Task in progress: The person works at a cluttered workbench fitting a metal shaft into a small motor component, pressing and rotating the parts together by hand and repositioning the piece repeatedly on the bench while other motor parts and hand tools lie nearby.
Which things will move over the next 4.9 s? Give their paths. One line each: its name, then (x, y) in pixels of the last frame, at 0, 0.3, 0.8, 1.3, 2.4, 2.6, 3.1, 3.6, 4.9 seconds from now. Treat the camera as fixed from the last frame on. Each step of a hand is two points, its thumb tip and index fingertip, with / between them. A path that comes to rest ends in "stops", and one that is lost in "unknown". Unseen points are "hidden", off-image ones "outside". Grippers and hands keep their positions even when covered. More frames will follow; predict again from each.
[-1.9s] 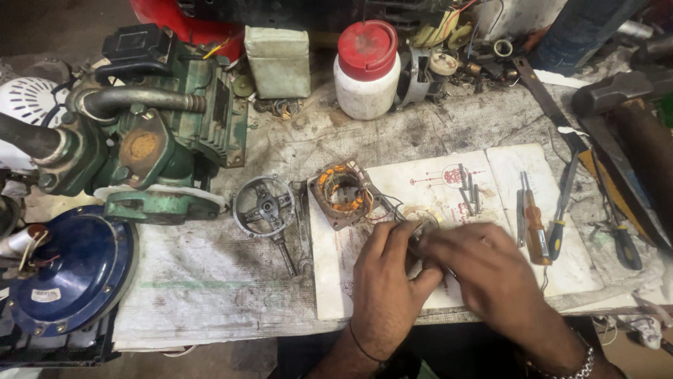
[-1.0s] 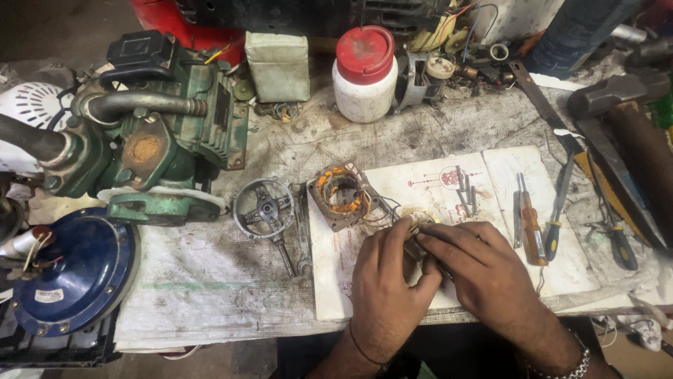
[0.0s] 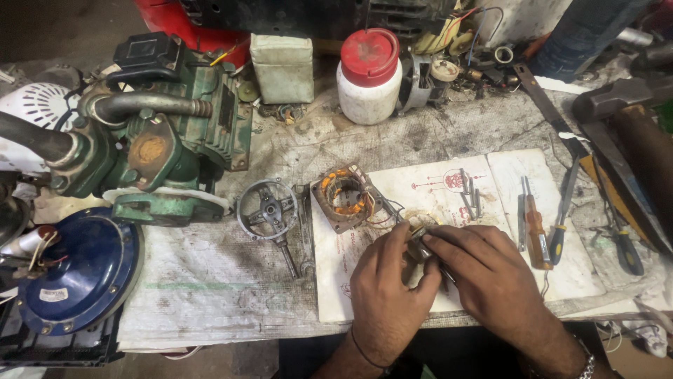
left hand: (431, 259)/(405, 222) (433, 263)/(406, 219) (431, 265)/(410, 222) (432, 267)/(414, 222) (434, 276)/(420, 222) (435, 270)/(417, 218) (433, 273)/(417, 219) (430, 273)/(418, 220) (435, 265)/(426, 226)
right hand: (446, 267)/(432, 236) (448, 266)/(432, 233) (446, 268)/(430, 235) (450, 262)/(436, 231) (463, 278)/(428, 243) (467, 272)/(434, 236) (458, 282)/(426, 250) (460, 280)/(428, 253) (469, 266)/(448, 239)

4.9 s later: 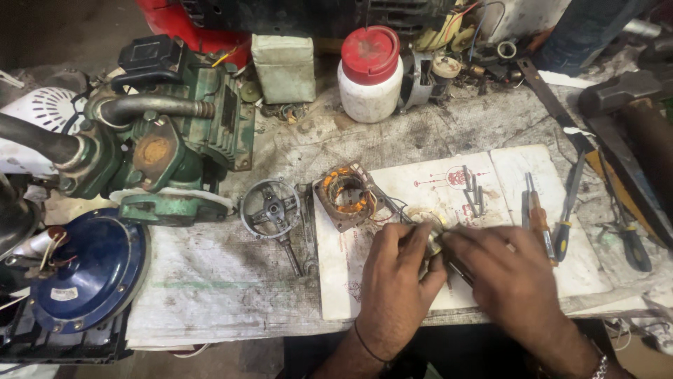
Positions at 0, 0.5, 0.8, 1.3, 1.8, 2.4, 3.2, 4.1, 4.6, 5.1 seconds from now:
right hand: (473, 263)/(452, 236) (464, 264)/(446, 237) (459, 276)/(432, 254) (459, 277)/(434, 258) (459, 277)/(434, 261) (461, 270)/(438, 245) (465, 259)/(442, 231) (461, 272)/(432, 246) (460, 274)/(432, 247) (469, 275)/(436, 253)

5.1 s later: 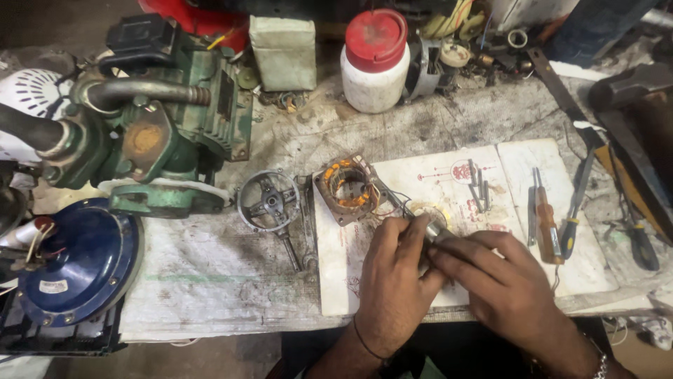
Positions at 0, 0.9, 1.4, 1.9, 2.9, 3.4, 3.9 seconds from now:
right hand: (470, 271)/(438, 248) (469, 256)/(446, 231) (459, 256)/(440, 225) (458, 263)/(437, 230) (472, 267)/(440, 229) (467, 279)/(434, 247) (466, 267)/(435, 241)

